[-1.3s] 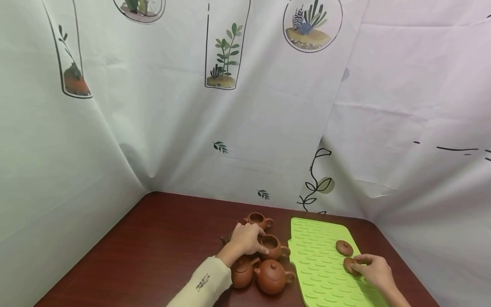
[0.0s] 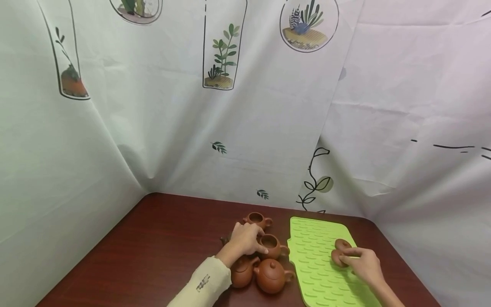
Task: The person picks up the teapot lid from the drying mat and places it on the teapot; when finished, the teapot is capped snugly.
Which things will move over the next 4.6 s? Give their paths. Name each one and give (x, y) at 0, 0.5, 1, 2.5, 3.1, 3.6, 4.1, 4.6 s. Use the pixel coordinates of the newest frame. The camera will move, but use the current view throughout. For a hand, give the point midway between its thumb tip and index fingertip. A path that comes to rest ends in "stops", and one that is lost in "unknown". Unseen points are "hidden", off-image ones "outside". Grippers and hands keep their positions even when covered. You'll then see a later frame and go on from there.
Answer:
round reddish-brown clay teapot lid: (339, 258) (328, 253) (313, 248) (277, 237) (270, 238) stops
right hand: (340, 259) (328, 255) (313, 249) (277, 239) (270, 240) stops

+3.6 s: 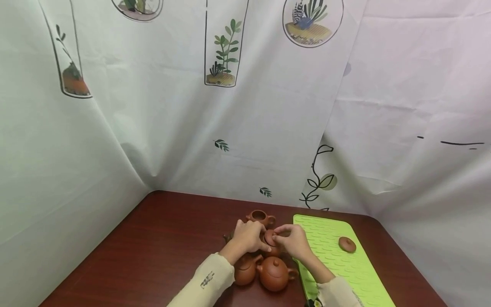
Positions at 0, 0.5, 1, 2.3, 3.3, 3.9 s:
left hand: (266, 246) (266, 247) (264, 240) (248, 211) (252, 220) (251, 220)
right hand: (270, 238) (269, 239) (272, 238) (327, 236) (345, 240) (348, 243)

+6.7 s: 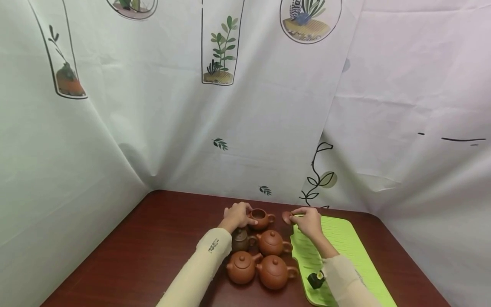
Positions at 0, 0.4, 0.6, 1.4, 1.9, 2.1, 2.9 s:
round reddish-brown clay teapot lid: (289, 218) (282, 215) (279, 214) (266, 211) (262, 212) (261, 211) hidden
right hand: (288, 218) (282, 216) (279, 215) (265, 212) (262, 212) (261, 212) unknown

